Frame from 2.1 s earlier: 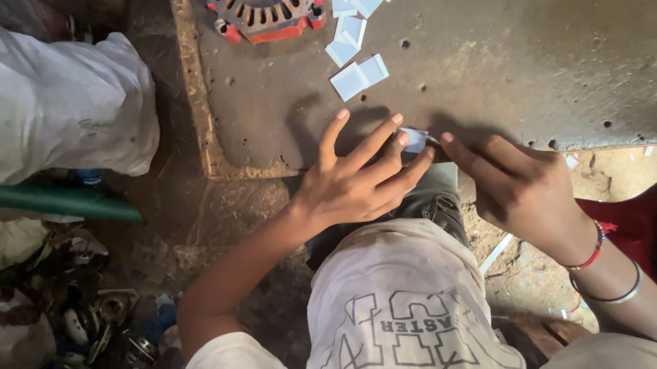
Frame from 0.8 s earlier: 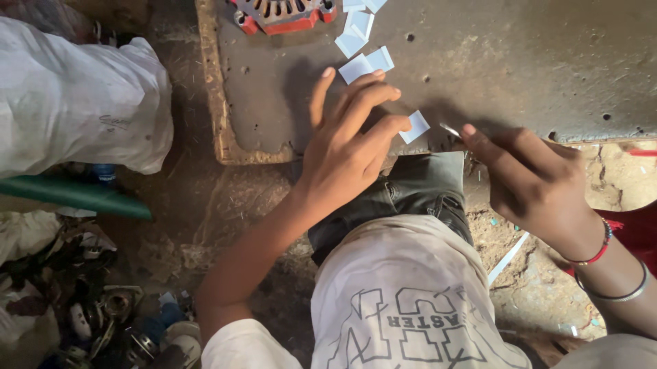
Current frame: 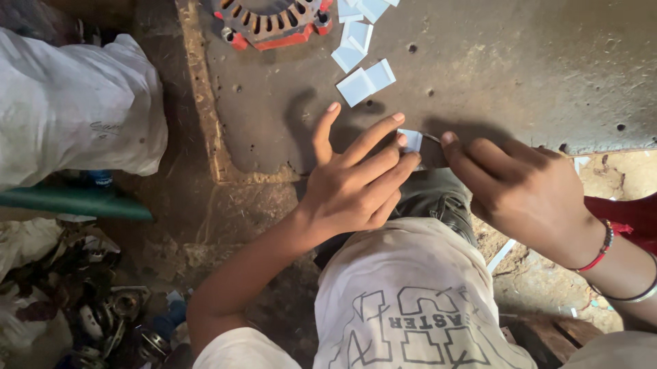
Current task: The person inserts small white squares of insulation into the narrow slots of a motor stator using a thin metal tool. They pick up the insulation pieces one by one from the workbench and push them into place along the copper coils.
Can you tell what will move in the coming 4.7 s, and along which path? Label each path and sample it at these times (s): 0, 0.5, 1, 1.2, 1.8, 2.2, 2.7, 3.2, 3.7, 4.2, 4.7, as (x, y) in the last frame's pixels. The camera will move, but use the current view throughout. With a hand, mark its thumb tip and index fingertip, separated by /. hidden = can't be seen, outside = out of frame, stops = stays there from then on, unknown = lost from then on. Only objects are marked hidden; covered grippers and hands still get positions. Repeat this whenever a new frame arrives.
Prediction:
red-handled screwdriver: (439, 141) (491, 136) (530, 134) (532, 136) (520, 135) (436, 142) (440, 143) (449, 204) (443, 139) (435, 133) (397, 198)
white insulation square: (410, 141) (356, 54) hidden hidden hidden hidden hidden hidden hidden hidden hidden
white insulation square: hidden hidden hidden (447, 69) (406, 130) (404, 135) (404, 135) (408, 140) (412, 134) (409, 133) hidden
left hand: (396, 177)/(413, 153) (385, 108)/(398, 63) unknown
right hand: (486, 173)/(445, 140) (503, 157)/(488, 132) (534, 148)/(532, 122) (534, 147)/(531, 127) (523, 143)/(520, 124) (482, 177)/(442, 141) (479, 178)/(446, 143) (496, 219)/(453, 193) (476, 173)/(449, 136) (477, 175)/(442, 132) (432, 205)/(402, 188)

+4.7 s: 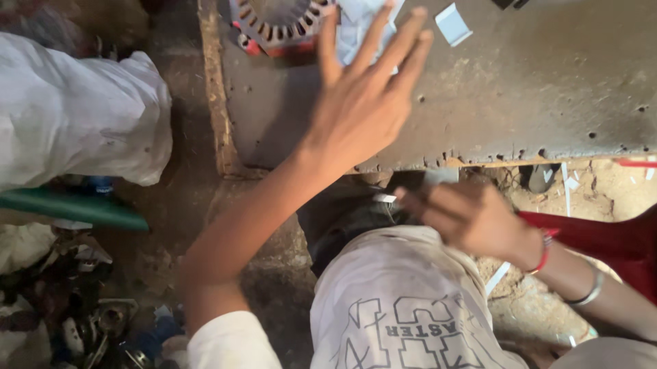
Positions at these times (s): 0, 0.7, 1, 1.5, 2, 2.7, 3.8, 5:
red-handled screwdriver: (393, 199) (434, 148) (432, 149) (436, 137) (431, 195) (426, 147) (521, 124) (425, 146)
white insulation square: (453, 25) (415, 133) (407, 126) (401, 123) (391, 143) (400, 134) hidden hidden
left hand: (403, 95)/(420, 42) (405, 177)/(415, 151) (400, 169)/(409, 145) (403, 164)/(415, 127) (388, 153)/(394, 142) (390, 171)/(405, 152) (471, 12)/outside (400, 171)/(409, 147)
right hand: (425, 205)/(398, 189) (478, 177)/(443, 144) (477, 178)/(440, 142) (475, 170)/(443, 137) (477, 209)/(440, 185) (471, 173)/(433, 142) (527, 132)/(517, 118) (471, 175)/(431, 139)

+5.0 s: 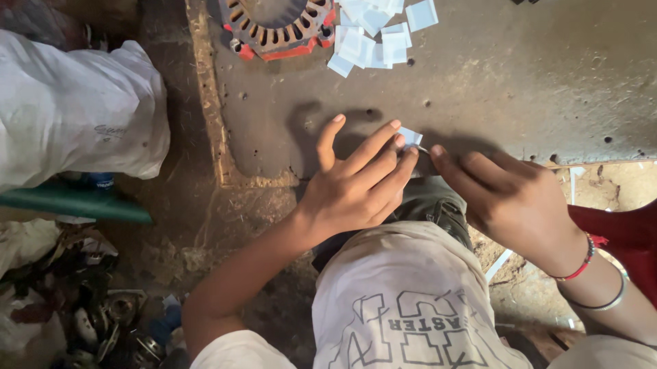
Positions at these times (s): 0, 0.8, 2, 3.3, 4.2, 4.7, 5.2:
red-handled screwdriver: (428, 152) (417, 184) (429, 153) (518, 136) (484, 149) (436, 156) (430, 166)
white insulation square: (409, 138) (400, 142) (405, 139) (388, 83) stops
left hand: (402, 179)/(411, 154) (406, 164)/(414, 139) (391, 170)/(405, 157) outside (400, 146)/(410, 129) (400, 177)/(413, 156) (409, 171)/(413, 146)
right hand: (477, 183)/(436, 146) (462, 197)/(420, 180) (481, 181)/(440, 148) (520, 141)/(510, 132) (498, 154)/(490, 141) (478, 181)/(442, 150) (484, 184)/(443, 158)

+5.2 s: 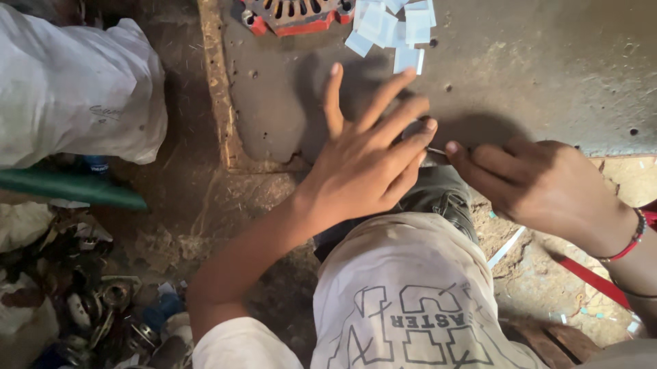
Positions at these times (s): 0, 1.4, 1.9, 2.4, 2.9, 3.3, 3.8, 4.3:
red-handled screwdriver: (442, 153) (440, 143) (434, 151) (577, 61) (592, 68) stops
white insulation square: (421, 125) (415, 127) (406, 113) (396, 97) (384, 79) (392, 78) hidden hidden
bunch of white insulation squares: (390, 21) (390, 21) (390, 21) (390, 21) (386, 11) (403, 29) (409, 27) outside
left hand: (421, 157)/(426, 131) (401, 163)/(414, 142) (406, 161)/(422, 130) (418, 90)/outside (383, 98)/(365, 63) (428, 118)/(379, 18) (455, 95)/outside (454, 42)/outside
right hand: (495, 174)/(455, 146) (485, 176)/(450, 136) (490, 176)/(443, 144) (556, 83)/(551, 49) outside outside (431, 15)/outside outside

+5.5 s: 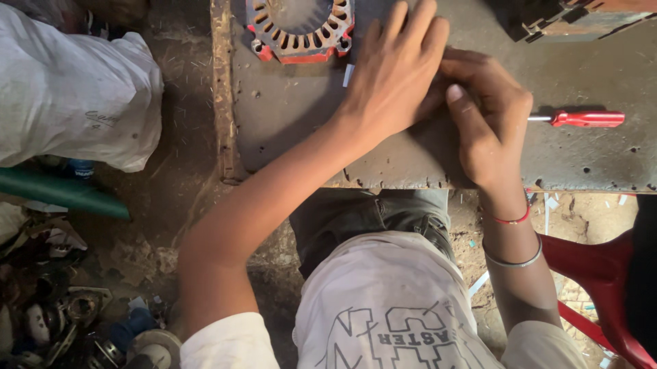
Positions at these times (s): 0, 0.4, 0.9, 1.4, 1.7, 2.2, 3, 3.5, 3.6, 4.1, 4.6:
bunch of white insulation squares: hidden hidden hidden hidden hidden hidden (460, 99) (476, 106) (479, 107) (493, 114) (494, 111)
left hand: (434, 85)/(440, 31) (433, 74)/(439, 49) (431, 70)/(433, 56) (435, 73)/(442, 54) (437, 72)/(442, 59) (437, 79)/(432, 74) (503, 74)/(488, 79) (515, 94)/(494, 27) (529, 104)/(509, 31) (412, 124)/(384, 77) (415, 141)/(426, 107)
right hand: (455, 93)/(444, 67) (464, 89)/(457, 70) (463, 87)/(455, 71) (467, 95)/(462, 76) (465, 90)/(462, 75) (466, 92)/(463, 71) (529, 70)/(465, 38) (506, 93)/(466, 63) (509, 93)/(466, 65) (520, 65)/(493, 91) (524, 61)/(494, 88)

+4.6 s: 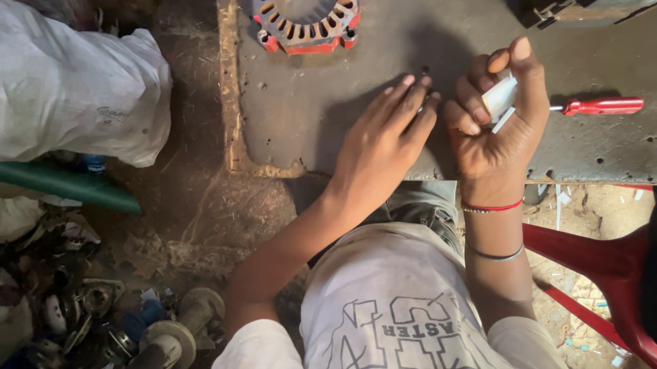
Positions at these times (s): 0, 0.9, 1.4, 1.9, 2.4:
bunch of white insulation squares: (500, 100) (445, 95) (412, 99) (428, 86) (437, 93)
left hand: (419, 132)/(431, 97) (412, 94)/(434, 62) (399, 50)/(445, 62) (409, 68)/(438, 82) (434, 66)/(441, 90)
right hand: (531, 48)/(500, 76) (468, 65)/(458, 81) (426, 75)/(426, 56) (428, 90)/(439, 26) (434, 109)/(479, 16)

